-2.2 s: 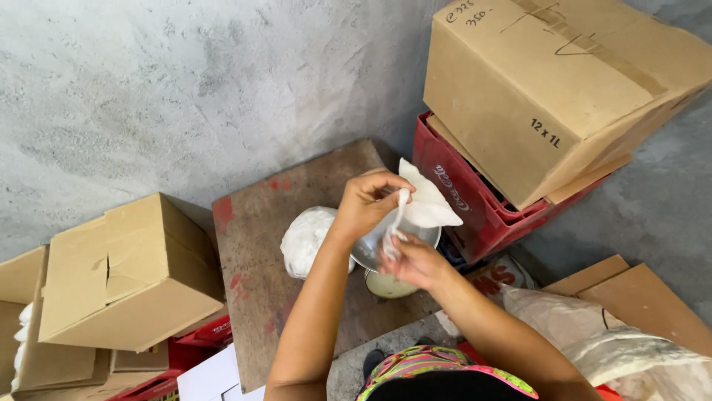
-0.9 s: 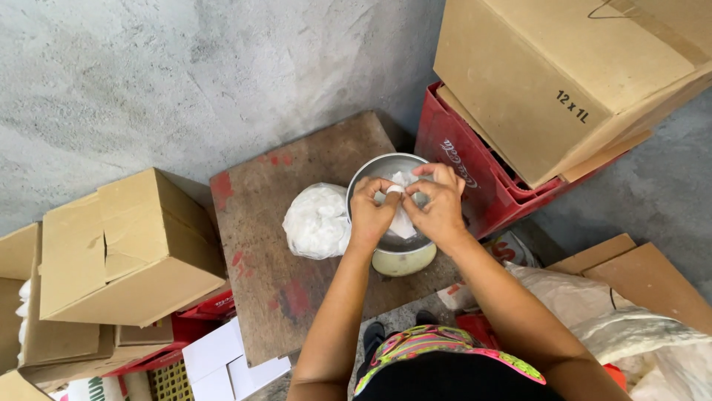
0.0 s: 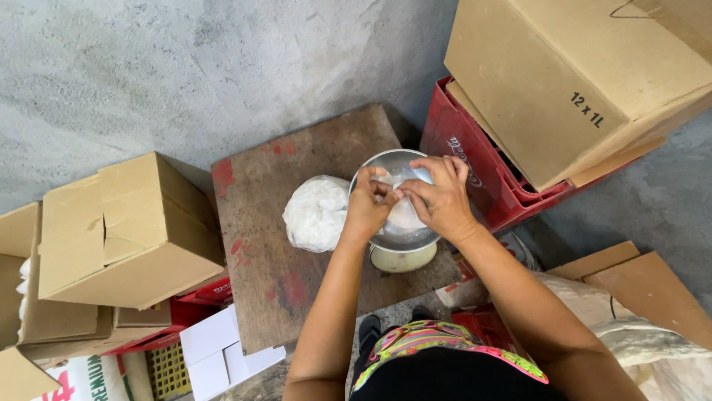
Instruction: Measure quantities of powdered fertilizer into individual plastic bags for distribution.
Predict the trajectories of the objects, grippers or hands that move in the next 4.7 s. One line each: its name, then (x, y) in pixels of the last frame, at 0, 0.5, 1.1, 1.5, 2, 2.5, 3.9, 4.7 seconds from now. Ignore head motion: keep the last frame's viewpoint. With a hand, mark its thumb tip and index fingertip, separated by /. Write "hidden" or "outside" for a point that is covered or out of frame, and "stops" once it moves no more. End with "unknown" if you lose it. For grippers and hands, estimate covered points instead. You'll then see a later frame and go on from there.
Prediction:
small knotted white bag of powder: (403, 209) (417, 208) (325, 281) outside outside outside (38, 342) hidden
left hand: (399, 191)/(387, 179) (404, 204)/(398, 201) (321, 293)/(309, 292) outside outside outside (25, 346)/(25, 344) (9, 335)/(8, 325)
right hand: (407, 194)/(405, 188) (422, 193)/(419, 179) (327, 265)/(326, 253) outside outside outside (46, 340)/(48, 336) (24, 336)/(30, 323)

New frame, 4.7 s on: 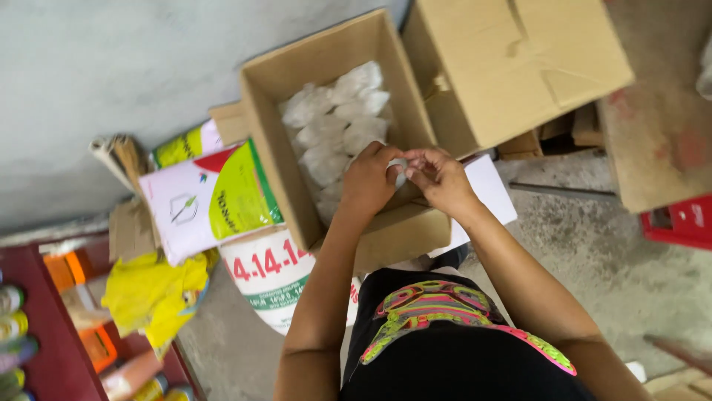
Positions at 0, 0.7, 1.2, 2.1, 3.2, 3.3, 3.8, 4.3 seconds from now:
thin translucent plastic bag: hidden hidden hidden hidden hidden hidden (661, 65) (703, 107)
left hand: (398, 170)/(400, 157) (500, 199)/(509, 182) (635, 288)/(653, 275) outside (651, 73)/(656, 56) (641, 69)/(646, 48) (639, 52)/(636, 57) (679, 79)/(679, 87)
right hand: (408, 172)/(407, 159) (512, 209)/(519, 196) (634, 302)/(647, 293) outside (681, 78)/(690, 53) (670, 80)/(678, 55) (682, 73)/(685, 46) outside

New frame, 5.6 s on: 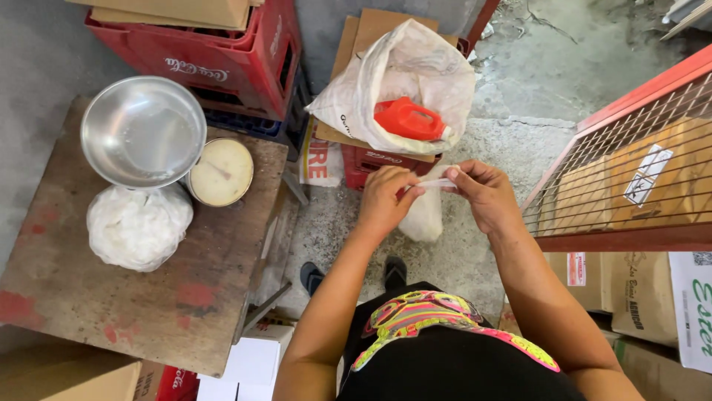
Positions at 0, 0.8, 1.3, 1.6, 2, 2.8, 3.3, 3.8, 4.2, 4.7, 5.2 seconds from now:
thin translucent plastic bag: (424, 208) (381, 207) (387, 193) (396, 168) (454, 69) (439, 66) (335, 59) (157, 134) (154, 151) (155, 146) (171, 157)
large white fertilizer sack: (398, 91) (398, 91) (398, 91) (398, 91) (398, 91) (398, 91) (398, 91) (398, 91) (398, 91) (398, 91) (422, 102)
left hand: (422, 192)/(414, 183) (383, 184)/(370, 183) (383, 172)/(382, 165) (383, 185)/(374, 162) (417, 74)/(411, 82) (390, 77)/(384, 68) (285, 100)/(273, 70) (149, 185)/(88, 139) (161, 194)/(95, 164) (163, 182)/(120, 162) (375, 110)/(337, 83)
right hand: (454, 173)/(450, 174) (431, 178)/(429, 178) (400, 203)/(402, 193) (423, 163)/(421, 161) (492, 36)/(505, 10) (494, 39)/(480, 39) (388, 4)/(380, 9) (201, 109)/(176, 95) (200, 128)/(144, 108) (217, 125)/(152, 108) (466, 79)/(472, 52)

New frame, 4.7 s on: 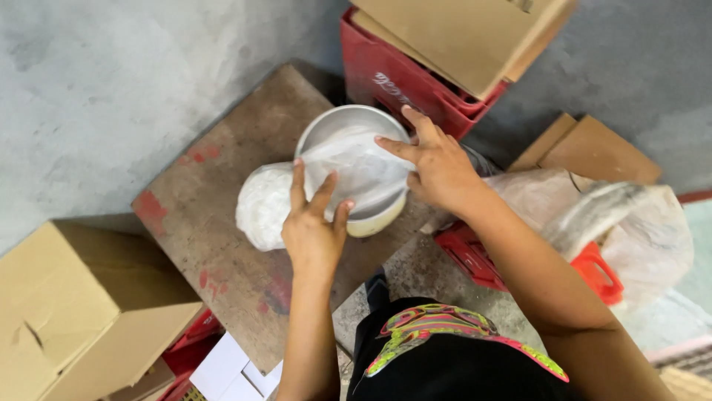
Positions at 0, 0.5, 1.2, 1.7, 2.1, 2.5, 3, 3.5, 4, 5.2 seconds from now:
thin translucent plastic bag: (356, 167) (344, 180) stops
red plastic scoop: (596, 274) (596, 274) (596, 274) (586, 245) (620, 208) (640, 219) (633, 223) (626, 242) (602, 254) (685, 237)
large white fertilizer sack: (601, 234) (608, 240) (621, 242) (612, 233) (606, 237) (600, 235) (600, 236) (603, 234) (603, 229) (600, 226)
left hand: (350, 207)/(331, 175) (574, 244)/(551, 200) (556, 231)/(538, 208) (567, 232)/(546, 209) (564, 230)/(545, 209) (564, 234)/(547, 210) (565, 237)/(548, 211) (571, 238)/(551, 212) (576, 236)/(554, 210) (391, 223)/(380, 200)
right hand: (418, 178)/(379, 140) (672, 253)/(699, 234) outside (602, 265)/(612, 241) (607, 232)/(606, 225) (635, 241)/(632, 240) (637, 247)/(632, 243) (636, 266)/(634, 263) (620, 277)/(620, 273) outside

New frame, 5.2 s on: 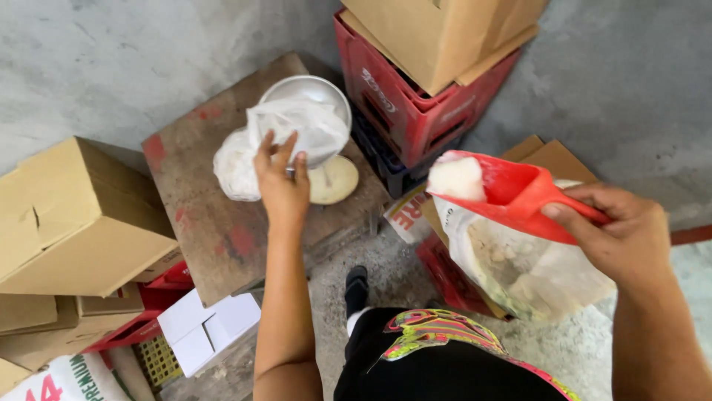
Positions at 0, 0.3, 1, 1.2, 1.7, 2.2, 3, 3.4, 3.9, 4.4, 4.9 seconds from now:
thin translucent plastic bag: (298, 128) (298, 128) (286, 134) (285, 131) (297, 124) (278, 118) (313, 123) stops
red plastic scoop: (512, 195) (353, 146) (284, 115) (281, 113) (304, 98) (300, 100) (601, 240) (528, 277) (526, 250) (524, 255) (517, 257)
large white fertilizer sack: (521, 262) (521, 262) (521, 262) (521, 262) (521, 262) (521, 262) (507, 221) (511, 235) (511, 238) stops
left hand: (305, 156)/(298, 134) (272, 151)/(261, 131) (255, 152)/(263, 133) (288, 163)/(283, 149) (293, 164)/(291, 152) (275, 154)/(278, 142) (465, 222)/(465, 197) (468, 235)/(470, 203) (464, 227)/(470, 199) (464, 228)/(470, 200) (467, 231)/(477, 202)
right hand: (550, 207)/(561, 197) (377, 146)/(385, 142) (292, 124)/(296, 114) (291, 124)/(293, 111) (320, 110)/(320, 110) (322, 113)/(327, 106) (641, 267)/(632, 268) (535, 284)/(546, 293) (531, 263)/(542, 269) (532, 265)/(540, 272) (530, 259)/(538, 263)

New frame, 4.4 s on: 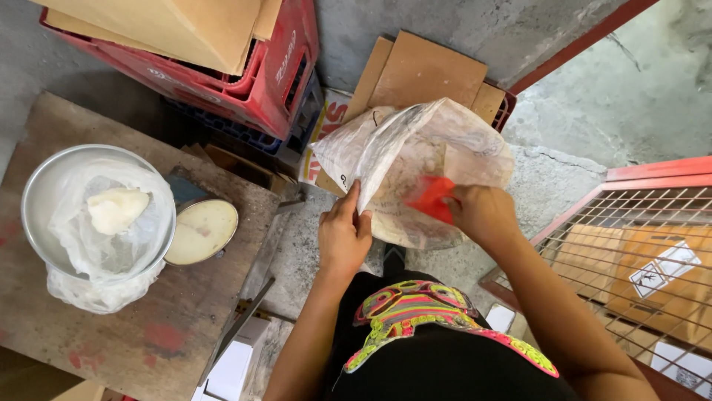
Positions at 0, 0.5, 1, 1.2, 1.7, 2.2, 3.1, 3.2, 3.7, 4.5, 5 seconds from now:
red plastic scoop: (434, 197) (430, 199) (437, 207) (431, 205) (409, 182) (450, 191) (425, 176) (432, 185) (432, 198) (442, 208) (450, 217)
large white fertilizer sack: (417, 170) (422, 171) (428, 173) (429, 173) (430, 170) (427, 172) (425, 174) (421, 174) (418, 175) (426, 172) (433, 177)
left hand: (367, 213)/(356, 181) (372, 217)/(363, 183) (368, 217)/(358, 185) (369, 218)/(358, 185) (366, 219)/(358, 185) (366, 216)/(355, 184) (370, 221)/(360, 190) (370, 222)/(358, 190) (373, 222)/(363, 192) (374, 229)/(354, 202) (315, 268)/(293, 246)
right hand: (445, 201)/(455, 202) (441, 193)/(450, 190) (447, 201)/(449, 194) (441, 202)/(445, 190) (425, 184)/(428, 176) (459, 184)/(476, 190) (435, 181)/(444, 179) (443, 188)/(455, 190) (441, 204)/(453, 203) (464, 218)/(467, 206) (485, 227)/(491, 207)

